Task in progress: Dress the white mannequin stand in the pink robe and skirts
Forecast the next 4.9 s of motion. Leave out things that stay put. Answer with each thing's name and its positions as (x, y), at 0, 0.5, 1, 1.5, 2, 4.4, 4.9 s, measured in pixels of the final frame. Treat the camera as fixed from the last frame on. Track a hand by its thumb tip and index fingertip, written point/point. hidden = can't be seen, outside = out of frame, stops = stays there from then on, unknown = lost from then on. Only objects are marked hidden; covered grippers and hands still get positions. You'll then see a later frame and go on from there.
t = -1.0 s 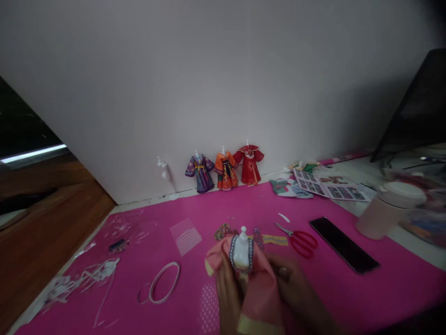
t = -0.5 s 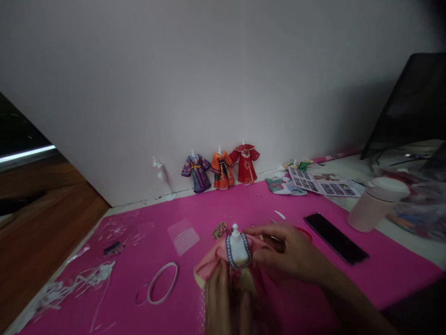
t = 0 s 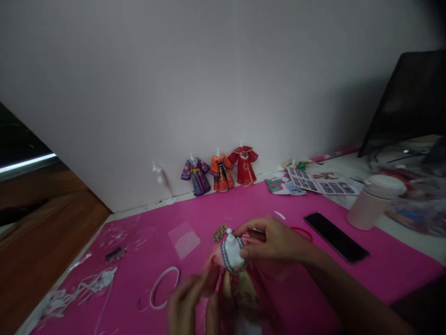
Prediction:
left hand: (210, 287)/(206, 268) (229, 262)/(223, 244) (231, 253)/(227, 241) (227, 252)/(223, 244) (231, 255)/(224, 238) (228, 259)/(225, 233) (231, 259)/(227, 235)
right hand: (239, 257)/(231, 238) (241, 267)/(229, 239) (237, 257)/(231, 241) (236, 256)/(229, 243) (242, 249)/(232, 244) (236, 263)/(232, 249) (237, 252)/(231, 243)

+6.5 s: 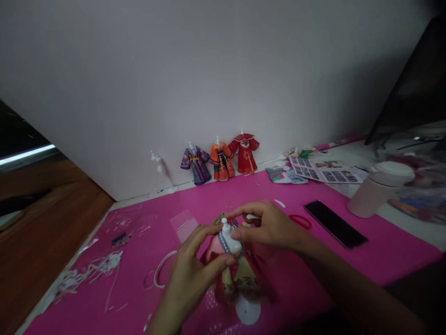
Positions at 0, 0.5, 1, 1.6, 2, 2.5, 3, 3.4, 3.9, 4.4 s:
small white paper strip: (252, 217) (249, 222) (250, 223) (248, 223) (244, 225) (259, 225) (254, 235) (252, 232) stops
left hand: (231, 252)/(226, 230) (196, 273)/(195, 273) (203, 288)/(204, 280) (184, 279)/(176, 275) (230, 262)/(219, 224) (235, 250)/(226, 235) (234, 249)/(225, 235) (229, 256)/(225, 232) (237, 259)/(230, 234) (234, 254)/(230, 234)
right hand: (229, 236)/(223, 221) (226, 240)/(227, 234) (226, 240)/(227, 235) (226, 239)/(228, 233) (222, 242)/(222, 233) (236, 234)/(232, 229) (236, 262)/(232, 237) (235, 257)/(234, 239) (236, 256)/(235, 241) (234, 253)/(234, 241)

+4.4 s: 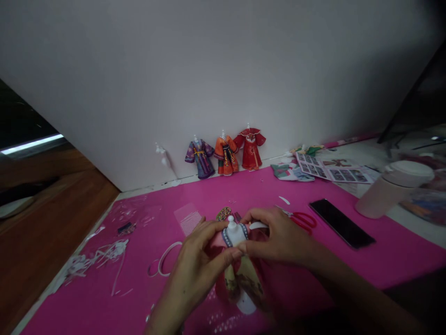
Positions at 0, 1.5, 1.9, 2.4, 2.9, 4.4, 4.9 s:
white mannequin in pink robe and skirts: (237, 254) (239, 252) (236, 253) (237, 254) (239, 258) (242, 277) (238, 275)
small white paper strip: (258, 225) (267, 236) (264, 242) (271, 246) (268, 225) hidden (300, 249)
left hand: (240, 247)/(235, 227) (234, 242)/(231, 227) (234, 243)/(229, 228) (236, 250)/(231, 228) (240, 264)/(233, 229) (230, 272)/(232, 238) (235, 281)/(241, 252)
right hand: (239, 247)/(240, 234) (249, 234)/(249, 239) (251, 237)/(250, 243) (251, 241)/(251, 247) (244, 239)/(242, 231) (289, 240)/(286, 241) (266, 285)/(268, 299)

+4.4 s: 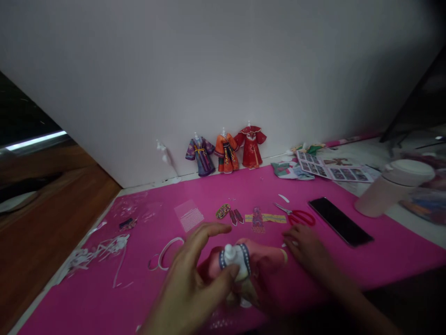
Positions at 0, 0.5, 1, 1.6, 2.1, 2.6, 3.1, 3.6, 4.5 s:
white mannequin in pink robe and skirts: (238, 270) (234, 268) (236, 264) (237, 262) (236, 260) (238, 260) (230, 262) (230, 262) (229, 256)
left hand: (227, 265)/(230, 232) (232, 274)/(238, 246) (232, 268)/(239, 244) (233, 268)/(241, 246) (233, 269)/(239, 243) (234, 267)/(239, 243) (234, 269)/(229, 234) (227, 258)/(228, 233) (228, 253)/(228, 231)
right hand: (287, 237)/(284, 238) (261, 278)/(263, 291) (260, 266)/(260, 281) (262, 263)/(259, 274) (258, 263)/(258, 279) (262, 245)/(256, 238) (224, 240)/(220, 239) (238, 251)/(227, 228) (237, 246)/(232, 232)

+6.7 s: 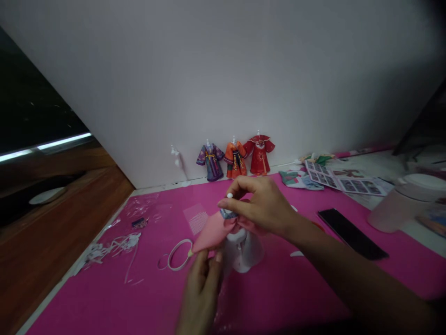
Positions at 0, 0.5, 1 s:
white mannequin in pink robe and skirts: (235, 233) (241, 235) (248, 268)
left hand: (224, 253)/(224, 256) (221, 226)/(224, 218) (235, 264)/(234, 273)
right hand: (218, 202)/(228, 202) (226, 196)/(238, 196) (230, 221)/(243, 224)

